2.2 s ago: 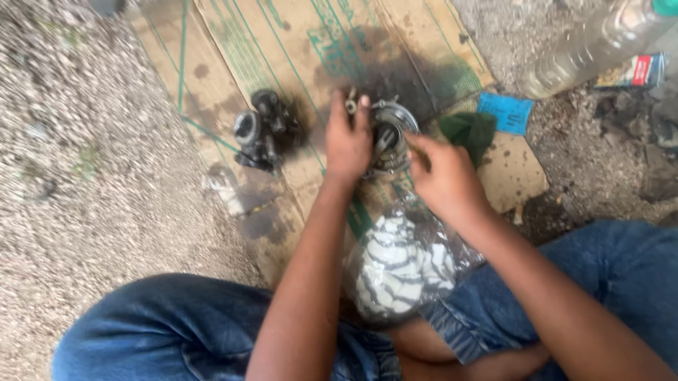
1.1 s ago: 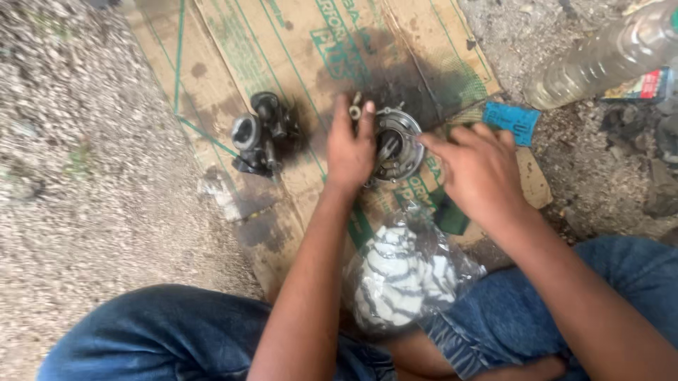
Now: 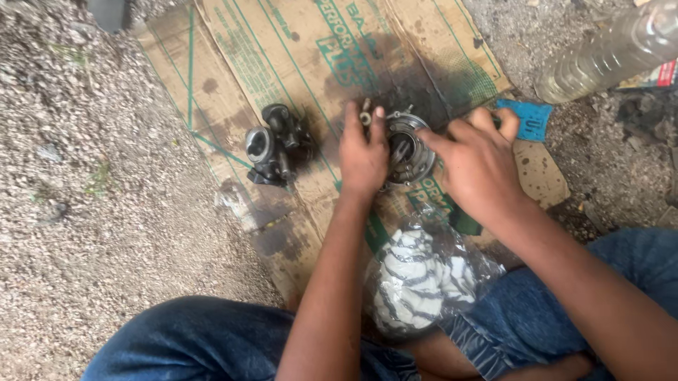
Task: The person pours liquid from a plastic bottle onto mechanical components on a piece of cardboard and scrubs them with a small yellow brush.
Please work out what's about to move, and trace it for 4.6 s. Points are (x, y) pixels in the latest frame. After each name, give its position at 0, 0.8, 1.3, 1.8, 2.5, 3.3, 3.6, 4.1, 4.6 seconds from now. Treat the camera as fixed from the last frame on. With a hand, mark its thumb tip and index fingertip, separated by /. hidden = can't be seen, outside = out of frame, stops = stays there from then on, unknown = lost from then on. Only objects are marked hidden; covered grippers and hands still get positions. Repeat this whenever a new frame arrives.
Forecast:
right hand: (443, 163)/(422, 137) (442, 166)/(422, 137) (445, 157)/(419, 134) (449, 154)/(423, 131) (450, 145)/(417, 134) (448, 158)/(422, 133) (449, 158)/(422, 135) (448, 151)/(418, 129) (456, 154)/(419, 133)

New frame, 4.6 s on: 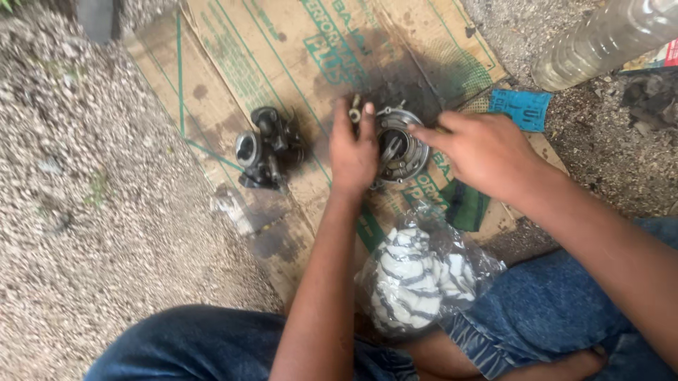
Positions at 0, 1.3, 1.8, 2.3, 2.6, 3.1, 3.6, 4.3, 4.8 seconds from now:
round silver carburetor housing: (396, 146) (393, 145) (392, 107) (393, 122) (394, 122) (394, 123) (394, 125) (393, 121) (394, 119)
left hand: (369, 106)/(358, 99) (371, 105)/(365, 100) (370, 118)/(342, 113) (384, 148)/(359, 142) (394, 166)/(348, 136) (393, 166)/(348, 136) (396, 167)/(345, 134) (396, 162)/(349, 135) (398, 161)/(349, 133)
right hand: (453, 148)/(415, 130) (453, 147)/(419, 131) (454, 130)/(434, 106) (431, 158)/(414, 143) (422, 158)/(403, 143) (426, 160)/(399, 142) (414, 154)/(394, 144) (425, 158)/(404, 143) (415, 149)/(398, 144)

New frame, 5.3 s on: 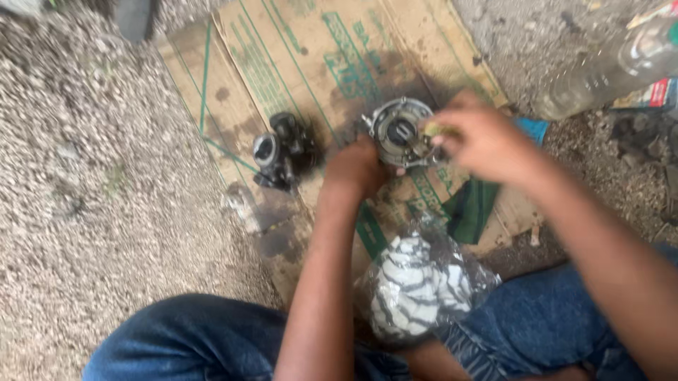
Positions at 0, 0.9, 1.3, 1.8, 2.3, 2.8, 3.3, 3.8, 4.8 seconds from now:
small yellow brush: (435, 129) (446, 142) (446, 143) (441, 144) hidden hidden hidden hidden hidden
left hand: (403, 173)/(364, 145) (417, 179)/(367, 109) stops
right hand: (436, 144)/(422, 128) (452, 153)/(444, 136) (443, 151)/(443, 139) (439, 153)/(441, 150) (442, 152)/(436, 140) (443, 152)/(435, 140) (447, 153)/(441, 141) (448, 148)/(447, 142) (444, 145)/(442, 138)

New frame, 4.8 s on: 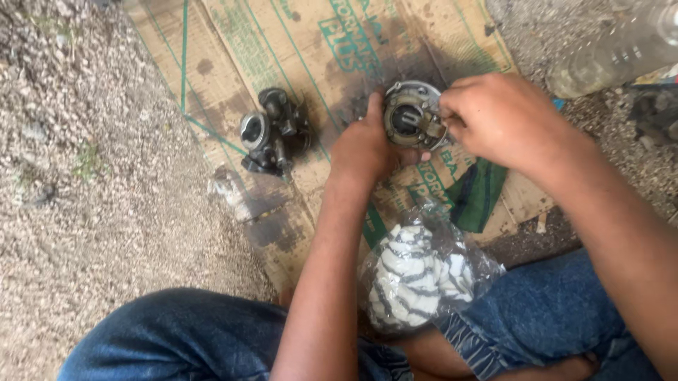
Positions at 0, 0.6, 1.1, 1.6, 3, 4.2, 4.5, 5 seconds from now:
round silver carburetor housing: (414, 115) (414, 116) (416, 114) (417, 114) (439, 115) (444, 112) stops
small yellow brush: hidden hidden hidden hidden (465, 93) (486, 119) (487, 117) (497, 115)
left hand: (428, 162)/(370, 91) (428, 164)/(375, 88) (428, 162)/(373, 88) (428, 163)/(373, 88) (421, 163)/(421, 72) (438, 135)/(408, 71) stops
right hand: (454, 126)/(452, 118) (442, 123)/(445, 113) (445, 127)/(449, 116) (448, 118)/(448, 110) (483, 97)/(471, 82) (502, 129)/(500, 120) (499, 126)/(498, 114) (502, 128)/(505, 116)

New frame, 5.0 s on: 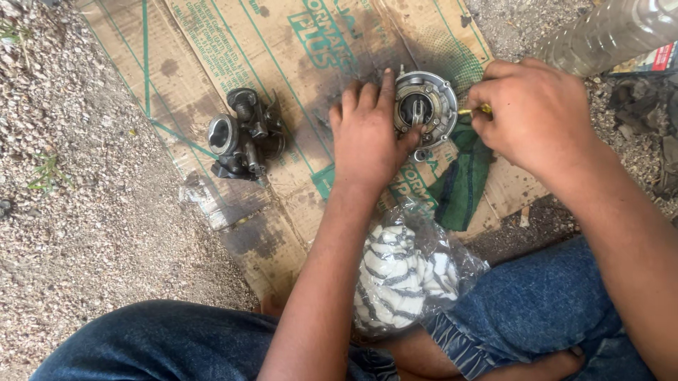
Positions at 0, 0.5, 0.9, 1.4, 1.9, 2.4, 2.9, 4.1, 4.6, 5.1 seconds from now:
left hand: (417, 134)/(385, 68) (418, 132)/(386, 69) (419, 131)/(387, 68) (419, 132)/(386, 68) (419, 131)/(386, 67) (392, 124)/(390, 74) (394, 122)/(377, 89) (392, 119)/(379, 84) (393, 120)/(380, 86) (395, 122)/(384, 87)
right hand: (477, 123)/(480, 111) (479, 123)/(474, 111) (484, 108)/(478, 102) (482, 104)/(477, 101) (489, 116)/(480, 110) (486, 116)/(479, 110) (467, 139)/(457, 125) (464, 119)/(451, 117) stops

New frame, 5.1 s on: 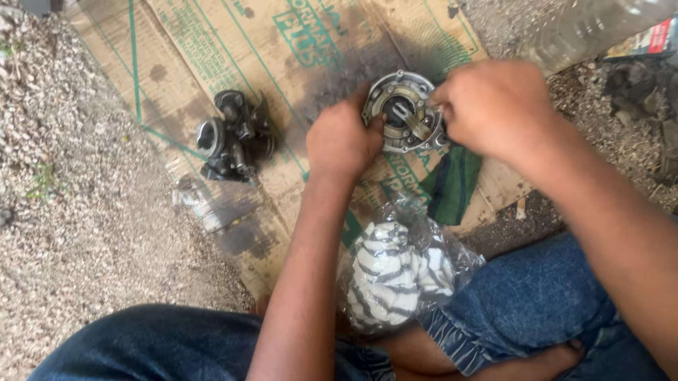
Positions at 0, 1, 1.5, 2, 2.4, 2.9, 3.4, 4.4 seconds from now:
round silver carburetor housing: (404, 111) (399, 118) (402, 117) (417, 112) (426, 117) stops
small yellow brush: hidden (516, 42) (444, 149) (454, 140) (462, 133) (451, 130) hidden hidden
left hand: (382, 119)/(369, 84) (378, 136)/(317, 95) (380, 133)/(336, 102) (399, 149)/(379, 132) (433, 162)/(389, 75) (428, 163)/(388, 84) stops
right hand: (451, 113)/(442, 109) (512, 49)/(507, 25) (444, 157)/(440, 140) (454, 139)/(454, 131) (463, 143)/(461, 130) (453, 134)/(447, 125) (454, 149)/(453, 140) (461, 140)/(460, 137)

